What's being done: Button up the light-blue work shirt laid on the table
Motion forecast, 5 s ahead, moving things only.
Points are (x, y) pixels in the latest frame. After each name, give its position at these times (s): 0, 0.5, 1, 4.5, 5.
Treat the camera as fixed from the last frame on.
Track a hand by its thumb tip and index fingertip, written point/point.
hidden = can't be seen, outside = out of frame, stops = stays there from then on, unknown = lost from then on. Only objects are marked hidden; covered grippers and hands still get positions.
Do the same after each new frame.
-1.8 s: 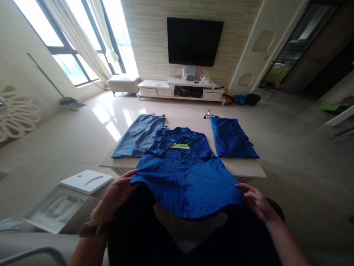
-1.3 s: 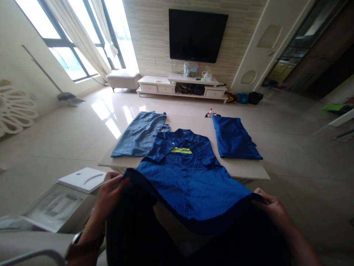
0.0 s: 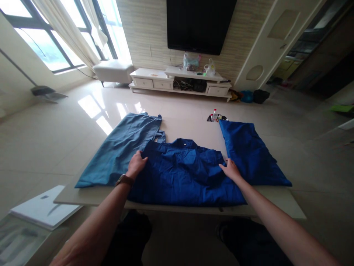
dark-blue work shirt: (185, 176) (183, 178) (183, 179) (274, 143) (252, 155)
left hand: (148, 157)/(142, 153) (152, 147)/(155, 142) (151, 145)/(151, 143) unknown
right hand: (220, 163)/(224, 159) (217, 154)/(216, 152) (224, 151)/(224, 153) (284, 174)/(286, 175) (231, 184)/(232, 182)

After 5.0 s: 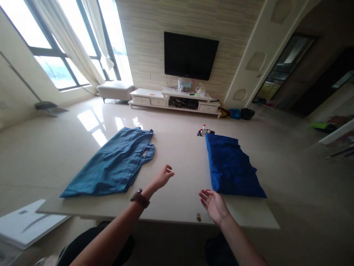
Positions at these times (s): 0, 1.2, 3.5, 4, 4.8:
light-blue work shirt with yellow stripes: (113, 163) (112, 156) hidden (188, 157) (160, 170)
left hand: (173, 174)/(172, 171) (112, 162)/(113, 164) outside (104, 47)/(104, 57) (100, 193)/(107, 190)
right hand: (207, 192)/(207, 190) (166, 191)/(168, 194) unknown

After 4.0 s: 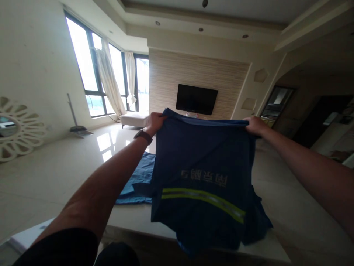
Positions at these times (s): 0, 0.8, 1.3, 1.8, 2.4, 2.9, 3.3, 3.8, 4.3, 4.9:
light-blue work shirt with yellow stripes: (204, 177) (182, 187) (183, 217) (185, 196) (185, 196) (185, 196) (185, 196) (185, 187) stops
left hand: (167, 117)/(165, 120) (144, 201)/(146, 199) (133, 247)/(139, 250) (161, 227)/(164, 215) (176, 201)/(176, 193) (176, 196)/(176, 188) (182, 211)/(182, 202) (184, 201)/(184, 203) (183, 205)/(187, 206) (188, 200)/(191, 208)
right hand: (238, 120)/(239, 123) (231, 218)/(220, 207) outside (205, 245)/(201, 231) (202, 212)/(202, 205) (201, 205)/(200, 198) (186, 238)/(180, 227) (189, 209)/(186, 210) (188, 200)/(189, 200) (191, 199)/(192, 198)

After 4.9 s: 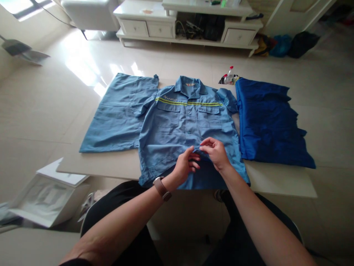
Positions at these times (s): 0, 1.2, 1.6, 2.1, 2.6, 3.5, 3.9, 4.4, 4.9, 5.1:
left hand: (194, 147)/(199, 156) (195, 150)/(192, 152) stops

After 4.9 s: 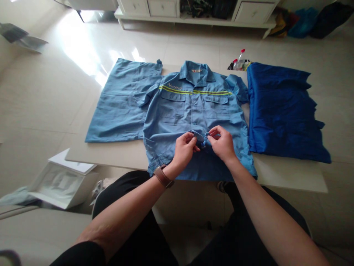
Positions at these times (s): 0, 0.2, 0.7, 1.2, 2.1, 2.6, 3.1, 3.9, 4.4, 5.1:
left hand: (198, 138)/(197, 139) (198, 141)/(197, 142) (191, 160)/(192, 155) (182, 146)/(190, 136) (191, 150)/(191, 148) (193, 153)/(192, 147) (193, 154)/(195, 149) (196, 154)/(200, 151) (197, 148)/(196, 142) (193, 143)/(197, 140)
right hand: (209, 136)/(209, 135) (210, 138)/(208, 134) (210, 140)/(208, 136) (213, 139)/(210, 137) (199, 151)/(196, 150) (201, 149)/(199, 148) (198, 147)/(200, 148) (201, 147)/(199, 151) (201, 145)/(199, 149) (204, 141)/(202, 145)

